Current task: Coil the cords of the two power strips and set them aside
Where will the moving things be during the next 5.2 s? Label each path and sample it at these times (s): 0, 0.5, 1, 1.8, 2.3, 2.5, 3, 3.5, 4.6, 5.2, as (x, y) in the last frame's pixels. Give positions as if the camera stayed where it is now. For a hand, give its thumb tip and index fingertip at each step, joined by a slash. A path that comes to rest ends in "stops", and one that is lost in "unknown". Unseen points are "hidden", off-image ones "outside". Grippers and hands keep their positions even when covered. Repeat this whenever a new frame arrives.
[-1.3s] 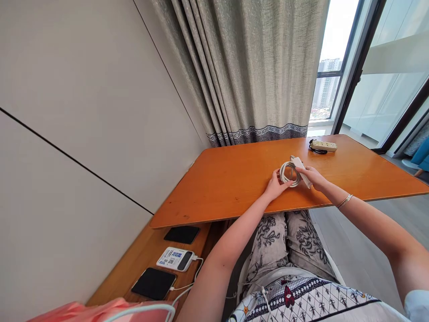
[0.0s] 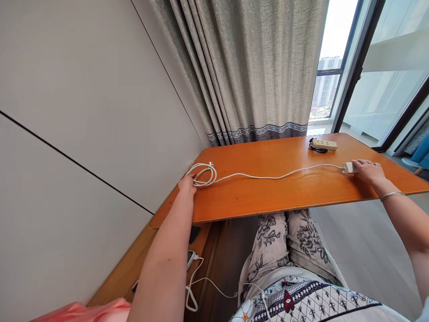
beige power strip with black cord: (324, 144) (324, 144) (324, 144) (318, 141) (314, 141) (301, 138) (293, 111) (333, 142) (332, 133) (338, 144)
right hand: (353, 171)/(350, 163) (355, 163)/(352, 163) (344, 160)/(340, 156) (318, 145)/(318, 138) (315, 145)/(315, 141) (303, 145)/(303, 138) (289, 114)/(291, 104) (333, 147)/(332, 138) (345, 149)/(341, 142) (346, 152)/(337, 149)

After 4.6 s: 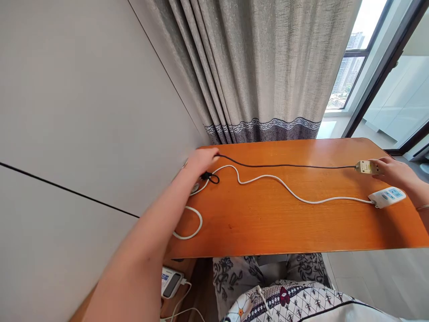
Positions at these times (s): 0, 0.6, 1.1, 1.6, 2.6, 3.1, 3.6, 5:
white power strip with blue sockets and white cord: (387, 197) (387, 197) (387, 197) (351, 191) (285, 187) (240, 201) (234, 196) (259, 206)
beige power strip with black cord: (371, 167) (373, 177) (384, 179) (335, 180) (283, 175) (258, 188) (257, 182) (280, 195)
left hand: (219, 157)/(218, 155) (241, 168)/(239, 163) (259, 179)/(263, 177) (260, 128)/(258, 123) (276, 179)/(274, 178) (247, 170)/(247, 171) (233, 146)/(231, 158) (274, 171)/(266, 174)
right hand: (373, 174)/(368, 163) (373, 176)/(361, 168) (275, 185)/(272, 169) (268, 71)/(276, 86) outside (363, 57)/(363, 89) (321, 148)/(322, 157) (263, 139)/(265, 147)

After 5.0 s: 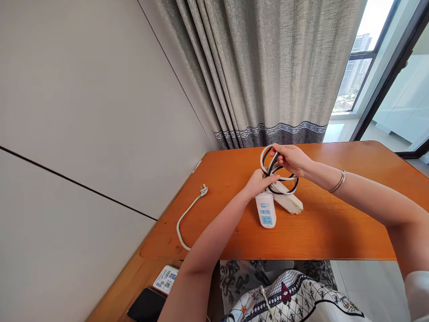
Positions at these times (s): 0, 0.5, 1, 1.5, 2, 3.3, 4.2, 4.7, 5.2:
white power strip with blue sockets and white cord: (266, 209) (265, 205) (259, 206) (265, 203) (267, 208) (264, 205) (239, 206) (220, 192) (219, 187)
beige power strip with black cord: (287, 199) (283, 198) (281, 203) (282, 204) (282, 206) (277, 204) (260, 207) (234, 197) (226, 185)
left hand: (280, 175)/(272, 178) (271, 173)/(266, 177) (272, 178)/(268, 178) (279, 175)/(273, 163) (284, 177)/(284, 176) (268, 152)/(267, 159) (210, 195)/(208, 195) (232, 174)/(226, 172) (228, 189)/(224, 173)
right hand: (269, 144)/(271, 152) (278, 164)/(273, 156) (285, 175)/(276, 166) (284, 170)/(280, 159) (279, 166)/(282, 164) (265, 186)/(270, 162) (252, 181)/(261, 176) (236, 173)/(246, 172) (247, 181)/(250, 175)

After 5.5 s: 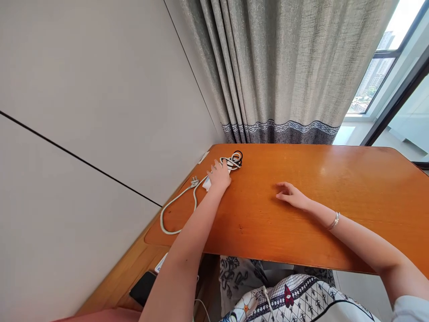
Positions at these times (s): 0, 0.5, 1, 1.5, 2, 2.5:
left hand: (229, 178)/(225, 160) (277, 184)/(277, 175) (277, 189)/(279, 187) stops
right hand: (276, 196)/(276, 186) (299, 190)/(296, 186) (294, 204)/(290, 200) stops

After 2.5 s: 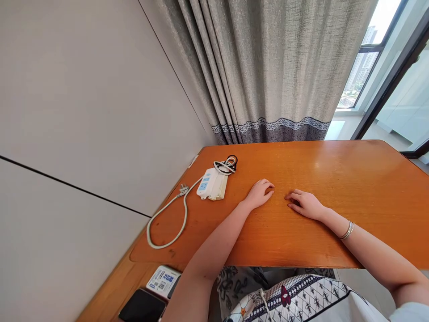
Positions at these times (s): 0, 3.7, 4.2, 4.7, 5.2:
white power strip with blue sockets and white cord: (206, 182) (206, 182) (206, 182) (209, 179) (236, 181)
beige power strip with black cord: (218, 185) (218, 185) (218, 185) (221, 188) (242, 192)
left hand: (272, 192)/(274, 189) (272, 192)/(275, 189) (246, 175)/(247, 167) (230, 167)/(227, 166) (262, 171)/(267, 170)

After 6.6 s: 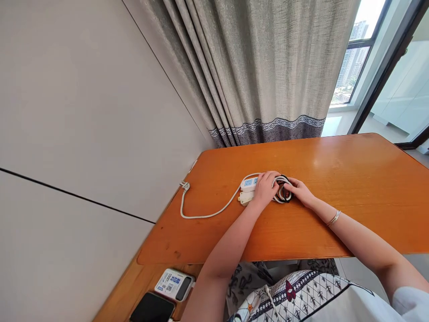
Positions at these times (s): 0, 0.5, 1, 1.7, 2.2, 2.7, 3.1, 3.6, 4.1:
white power strip with blue sockets and white cord: (251, 183) (255, 184) (255, 182) (259, 178) (258, 178) (260, 178) (264, 176) (265, 171) (238, 168)
beige power strip with black cord: (249, 196) (250, 197) (251, 195) (254, 193) (251, 195) (253, 194) (256, 192) (251, 189) (229, 193)
left hand: (273, 183)/(280, 176) (281, 189)/(287, 177) (287, 199)/(286, 175) (288, 195)/(288, 175) (281, 188)/(281, 178) (279, 188)/(282, 171) (285, 196)/(287, 174) (275, 188)/(287, 176) (256, 182)/(263, 176)
right hand: (284, 185)/(280, 183) (283, 185)/(289, 183) (289, 179)/(286, 174) (287, 180)/(293, 177) (287, 180)/(288, 179) (292, 172)/(293, 173) (295, 172)/(297, 173) (297, 171)/(300, 173) (308, 168)/(310, 166)

